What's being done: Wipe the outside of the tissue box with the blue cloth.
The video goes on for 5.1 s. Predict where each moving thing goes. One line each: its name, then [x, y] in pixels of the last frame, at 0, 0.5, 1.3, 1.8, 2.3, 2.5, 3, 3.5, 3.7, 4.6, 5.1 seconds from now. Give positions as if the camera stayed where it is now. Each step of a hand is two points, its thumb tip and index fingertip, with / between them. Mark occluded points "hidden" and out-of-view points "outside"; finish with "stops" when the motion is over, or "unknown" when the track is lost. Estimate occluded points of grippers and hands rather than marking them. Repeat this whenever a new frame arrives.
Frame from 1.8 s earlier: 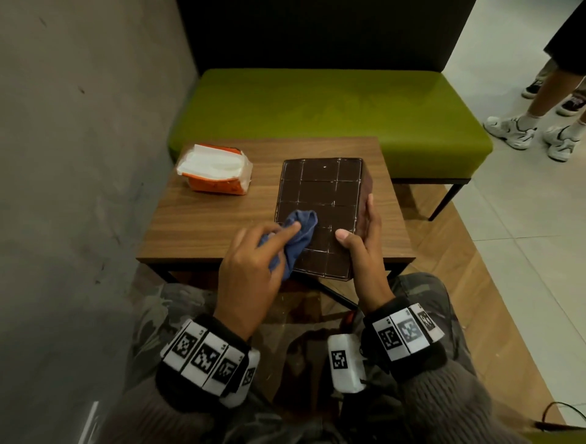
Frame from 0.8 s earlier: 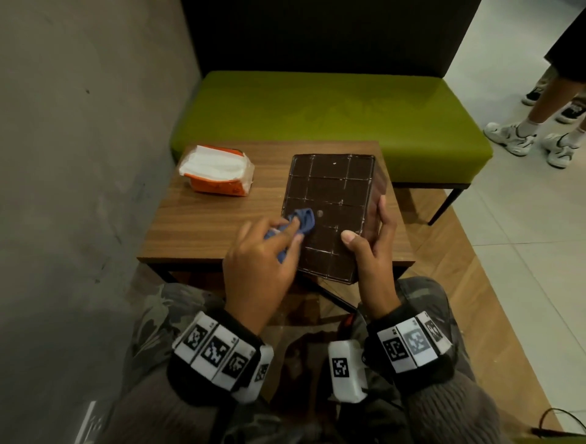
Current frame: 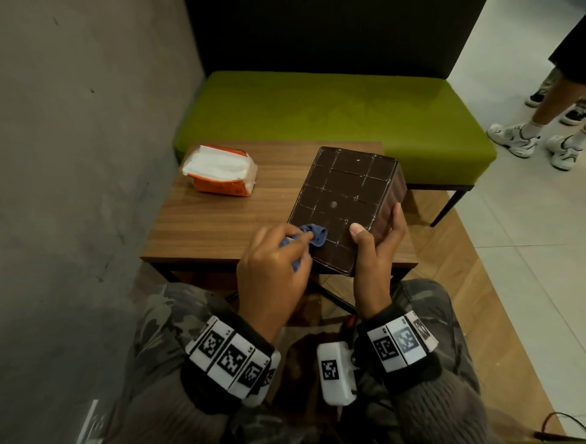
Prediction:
blue cloth: [307, 240] [316, 244] [292, 229] [305, 183] [277, 208] [287, 226] [348, 227] [327, 269] [279, 238] [241, 245] [259, 252]
brown tissue box: [348, 209] [348, 213] [343, 222] [320, 239] [326, 237] [341, 215] [312, 215] [325, 215] [333, 225] [353, 214] [352, 212]
flat brown box lid: [341, 208] [338, 212] [333, 220] [311, 234] [320, 233] [334, 209] [296, 200] [322, 210] [329, 217] [352, 191] [334, 189]
left hand: [308, 249]/[314, 237] [317, 252]/[322, 239] [294, 214]/[294, 202] [315, 182]/[310, 159] [277, 198]/[276, 183] [297, 232]/[292, 215] [341, 235]/[354, 212] [322, 277]/[332, 259] [276, 237]/[278, 224] [245, 231]/[242, 216] [249, 262]/[251, 219]
right hand: [355, 226]/[397, 201] [352, 232]/[397, 204] [339, 241]/[385, 205] [322, 252]/[352, 207] [337, 252]/[364, 207] [348, 231]/[387, 196] [317, 255]/[339, 219] [337, 242]/[365, 216] [340, 247]/[368, 218] [361, 216]/[384, 234] [308, 237]/[317, 241]

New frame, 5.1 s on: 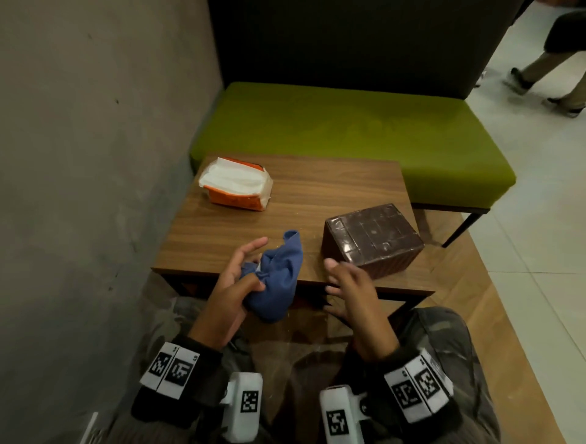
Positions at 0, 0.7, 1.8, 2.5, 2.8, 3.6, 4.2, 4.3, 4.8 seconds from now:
blue cloth: [277, 276] [304, 294] [308, 287] [325, 280] [309, 288] [271, 273] [214, 188] [208, 188] [214, 227]
left hand: [266, 287]/[270, 241] [302, 239]/[299, 231] [297, 265]/[280, 277] [278, 236]/[292, 219] [307, 211]/[323, 243] [232, 246]/[240, 242] [172, 180]/[177, 177] [168, 176]/[173, 172] [187, 252]/[194, 251]
right hand: [327, 263]/[333, 265] [286, 253]/[307, 253] [334, 236]/[318, 252] [387, 217]/[383, 222] [314, 270]/[313, 266] [298, 247]/[313, 236] [271, 175]/[272, 175] [259, 174]/[263, 171] [263, 257]/[264, 251]

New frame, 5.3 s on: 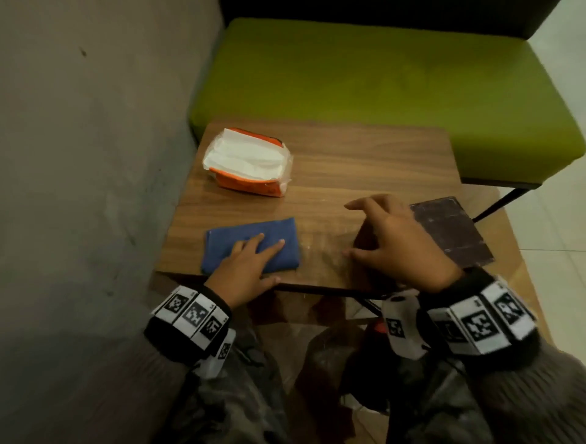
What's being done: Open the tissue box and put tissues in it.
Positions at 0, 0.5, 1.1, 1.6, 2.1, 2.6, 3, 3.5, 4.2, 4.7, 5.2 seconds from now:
blue cloth: [252, 244] [244, 234] stops
brown tissue box: [438, 236] [416, 248] [368, 275] [368, 275] [390, 273] [383, 249] [386, 232] stops
flat brown box lid: [446, 233] [415, 240] [369, 267] [365, 264] [374, 206] [365, 167] [363, 179] stops
stack of white tissues: hidden hidden hidden hidden hidden hidden hidden [255, 154] [256, 153] [255, 150] [256, 139]
left hand: [278, 278]/[281, 239] [341, 277]/[325, 204] [338, 307]/[345, 221] [339, 305]/[345, 220] [317, 170]/[327, 154] [328, 164]/[323, 171] [321, 163]/[318, 163] [256, 178]/[261, 163] [254, 170]/[254, 168] [251, 149]/[255, 138] [238, 119]/[247, 112]
right hand: [343, 254]/[344, 204] [428, 287]/[420, 203] [404, 312]/[377, 229] [405, 302]/[376, 225] [412, 248]/[431, 170] [393, 289]/[390, 283] [395, 272]/[391, 259] [405, 265]/[398, 259] [406, 267]/[396, 263] [405, 265]/[397, 262] [398, 255]/[398, 226]

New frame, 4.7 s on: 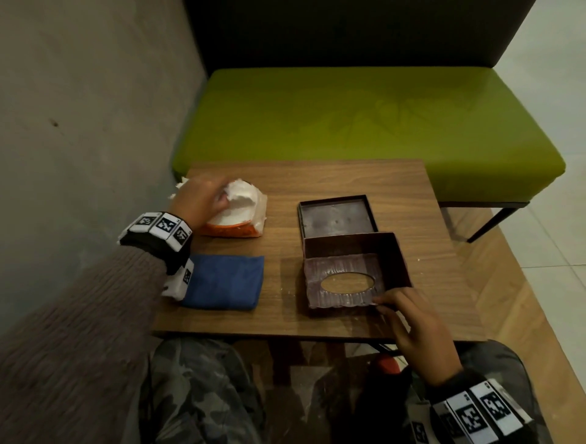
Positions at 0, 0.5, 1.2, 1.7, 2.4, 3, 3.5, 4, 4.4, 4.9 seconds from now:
stack of white tissues: [226, 199] [215, 195] [353, 369] [347, 385] [348, 391] [350, 334] [360, 242] [351, 272] [346, 275] [346, 273]
left hand: [222, 198]/[226, 186] [196, 179]/[203, 172] [354, 341]/[356, 311] [364, 380]/[353, 336] [365, 406]/[362, 346] [320, 329]/[323, 306] [323, 248]/[318, 222] [325, 259]/[322, 239] [231, 214]/[238, 202] [233, 226]/[240, 200]
right hand: [382, 309]/[374, 306] [362, 308]/[361, 275] [364, 326]/[365, 306] [365, 337]/[343, 318] [361, 347]/[363, 326] [388, 318]/[398, 288] [406, 244]/[417, 219] [392, 269]/[400, 267] [336, 307]/[340, 276] [332, 310]/[349, 311]

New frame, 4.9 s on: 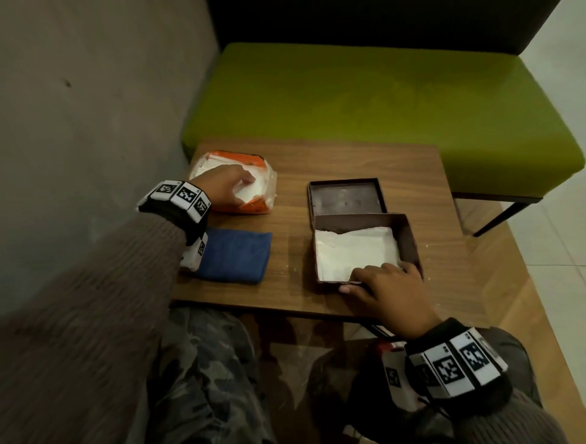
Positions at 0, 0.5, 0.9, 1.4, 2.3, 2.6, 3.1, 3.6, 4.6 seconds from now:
orange plastic tissue pack: [235, 182] [235, 182] [235, 182] [239, 185] [245, 193] [242, 190] [241, 199] [239, 193] [233, 198]
stack of white tissues: [238, 179] [240, 177] [240, 177] [247, 179] [252, 186] [246, 172] [250, 186] [237, 174] [342, 332]
left hand: [243, 202]/[250, 176] [243, 189]/[243, 184] [244, 195]/[247, 188] [237, 191]/[235, 189] [247, 194]/[244, 196] [238, 169]/[237, 167] [250, 202]/[251, 200] [224, 179]/[248, 182] [330, 295]/[306, 250]
right hand: [340, 286]/[354, 291] [341, 280]/[351, 290] [345, 280]/[349, 288] [341, 279]/[350, 291] [341, 278]/[352, 290] [340, 277]/[354, 292] [340, 282]/[354, 291] [341, 283]/[354, 291] [354, 284]/[325, 275]

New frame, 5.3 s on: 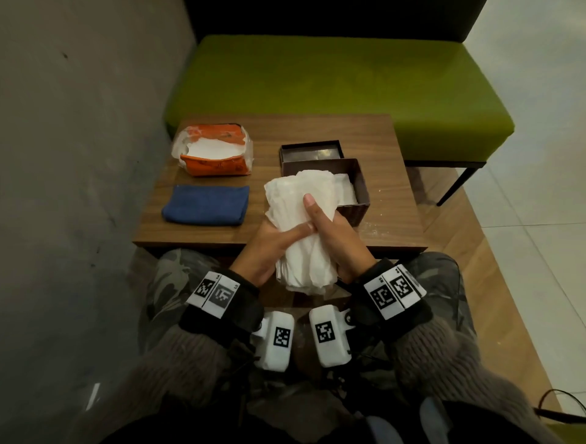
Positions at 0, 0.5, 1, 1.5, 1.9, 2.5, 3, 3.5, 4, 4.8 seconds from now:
stack of white tissues: [302, 229] [305, 218] [301, 222] [315, 204] [303, 210] [306, 218] [325, 178] [325, 180] [321, 190] [322, 185]
left hand: [314, 222]/[308, 198] [307, 205]/[302, 190] [314, 228]/[306, 194] [285, 200]/[284, 190] [282, 210]/[278, 191] [287, 199]/[280, 189] [302, 186]/[300, 173] [302, 178]/[295, 175] [301, 183]/[287, 177] [228, 143]/[233, 140]
right hand: [306, 198]/[299, 198] [306, 199]/[300, 198] [311, 196]/[299, 195] [328, 196]/[334, 177] [351, 175]/[328, 180] [317, 202]/[312, 194] [347, 176]/[345, 166] [353, 179]/[361, 178] [349, 180]/[355, 163] [286, 201]/[294, 183]

